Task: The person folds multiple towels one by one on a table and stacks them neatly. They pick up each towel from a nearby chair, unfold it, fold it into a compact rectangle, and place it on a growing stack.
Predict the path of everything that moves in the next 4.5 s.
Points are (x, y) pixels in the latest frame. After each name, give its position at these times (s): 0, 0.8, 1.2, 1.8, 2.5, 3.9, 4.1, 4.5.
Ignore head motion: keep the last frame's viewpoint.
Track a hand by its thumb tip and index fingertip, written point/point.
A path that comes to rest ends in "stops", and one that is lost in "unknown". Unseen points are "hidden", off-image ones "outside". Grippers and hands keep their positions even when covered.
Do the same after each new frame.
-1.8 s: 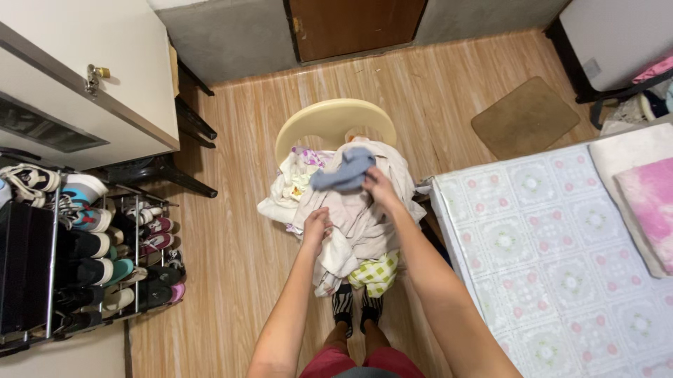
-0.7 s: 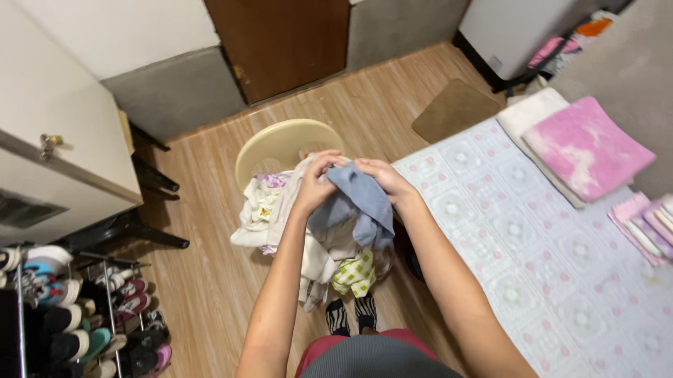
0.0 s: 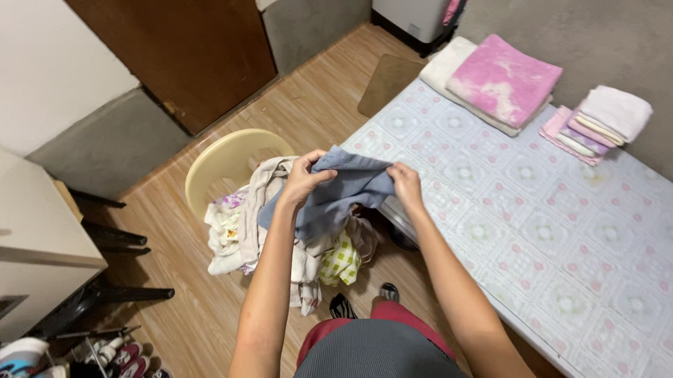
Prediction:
blue-gray towel: (334, 192) (411, 184) (436, 206) (474, 204) (473, 205) (458, 208) (465, 214) (510, 201)
left hand: (334, 174)/(335, 163) (419, 114)/(413, 112) (449, 152)/(441, 149) (442, 134)/(448, 133) (421, 145)/(429, 145) (467, 168)/(475, 170) (476, 186)/(479, 187) (480, 139)/(478, 145)
right hand: (390, 168)/(387, 174) (510, 196)/(503, 195) (533, 193)/(524, 187) (570, 182)/(570, 174) (558, 182)/(563, 178) (497, 185)/(479, 185) (495, 194)/(484, 190) (612, 171)/(595, 164)

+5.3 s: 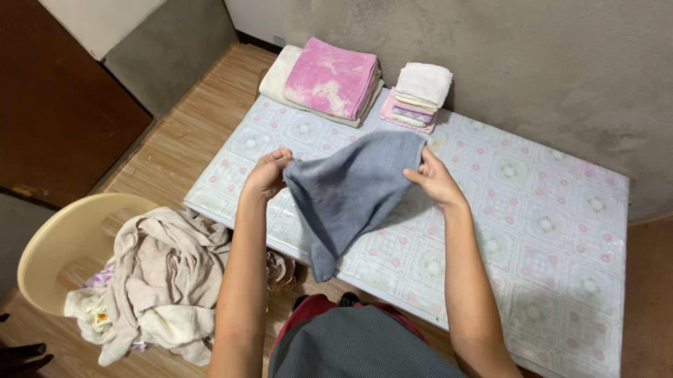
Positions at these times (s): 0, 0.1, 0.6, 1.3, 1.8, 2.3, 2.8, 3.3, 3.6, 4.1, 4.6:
blue-gray towel: (345, 191) (340, 192) (352, 188) (356, 113) (346, 173) (341, 189) (347, 192) (348, 192) (345, 184) stops
left hand: (291, 156)/(289, 152) (282, 144)/(282, 135) (286, 168)/(289, 154) (285, 107)/(283, 93) (290, 203)/(292, 203) (282, 227)/(278, 226) (309, 170)/(301, 165) (315, 150)/(305, 157) (307, 132)/(303, 138) (301, 133)/(296, 138) (306, 134)/(297, 126)
right hand: (407, 169)/(408, 147) (412, 162)/(410, 155) (423, 151)/(416, 160) (457, 114)/(453, 118) (397, 212)/(396, 215) (385, 233)/(395, 234) (390, 176)/(399, 168) (393, 159)/(395, 157) (402, 148)/(401, 148) (390, 146)/(392, 144) (386, 142)/(392, 141)

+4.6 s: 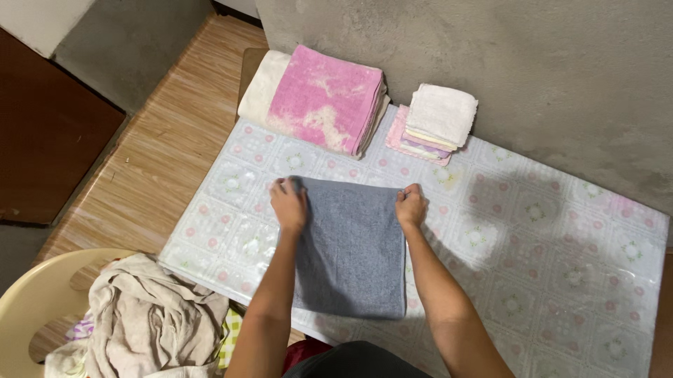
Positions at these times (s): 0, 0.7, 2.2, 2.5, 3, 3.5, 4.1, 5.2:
blue-gray towel: (349, 248) (341, 248) (349, 264) (348, 258) (339, 280) (336, 262) (334, 274) (332, 273)
left hand: (302, 190)/(290, 181) (325, 221)/(313, 197) (293, 309)/(309, 289) (270, 292)/(278, 286) (261, 289)/(266, 299) (273, 266)/(268, 268) (270, 287)/(264, 290) (258, 285)/(265, 273)
right hand: (399, 193)/(407, 191) (374, 214)/(382, 193) (398, 332)/(368, 297) (407, 313)/(402, 292) (405, 316)/(400, 315) (395, 265)/(400, 278) (392, 296)/(399, 303) (398, 292)/(401, 281)

